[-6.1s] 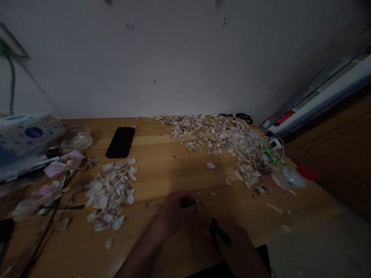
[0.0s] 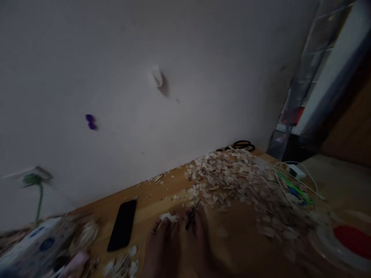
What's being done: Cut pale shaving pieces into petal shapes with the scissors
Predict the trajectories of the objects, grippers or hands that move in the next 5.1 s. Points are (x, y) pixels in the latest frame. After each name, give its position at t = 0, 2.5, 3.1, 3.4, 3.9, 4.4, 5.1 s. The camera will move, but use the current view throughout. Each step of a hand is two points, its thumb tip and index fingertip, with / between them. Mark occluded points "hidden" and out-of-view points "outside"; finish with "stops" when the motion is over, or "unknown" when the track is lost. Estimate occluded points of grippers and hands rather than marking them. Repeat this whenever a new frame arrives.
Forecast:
broad pale shaving piece: (166, 217) outside outside (184, 267) (187, 273) (187, 275) (184, 276)
left hand: (171, 218)/(171, 218) outside outside (189, 274)/(188, 269) outside/(195, 277) outside outside/(194, 276)

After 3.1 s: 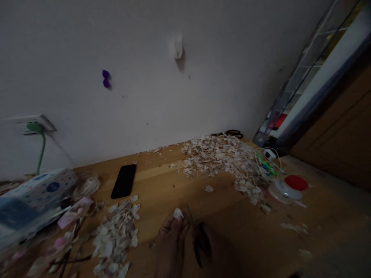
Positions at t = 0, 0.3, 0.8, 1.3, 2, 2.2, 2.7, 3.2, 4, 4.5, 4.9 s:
black-handled scissors: (197, 233) (196, 218) (197, 222) stops
broad pale shaving piece: (178, 213) (181, 199) (184, 201) (184, 201) (182, 201) (184, 202) (185, 204) stops
left hand: (182, 218)/(179, 216) (185, 202)/(184, 201) (187, 204)/(189, 204) (187, 204)/(190, 204) (186, 203)/(189, 203) (186, 204)/(189, 207) (187, 204)/(190, 211) (189, 204)/(189, 211) (188, 205)/(188, 208) (187, 206)/(189, 203) (188, 205)/(189, 209)
right hand: (198, 237)/(197, 237) (197, 222)/(195, 224) (197, 226)/(194, 229) (196, 226)/(193, 229) (199, 229)/(192, 223) (198, 229)/(193, 224) (199, 230)/(194, 224) (199, 229)/(196, 232) (200, 231)/(195, 227) (199, 229)/(194, 226) (199, 230)/(196, 229)

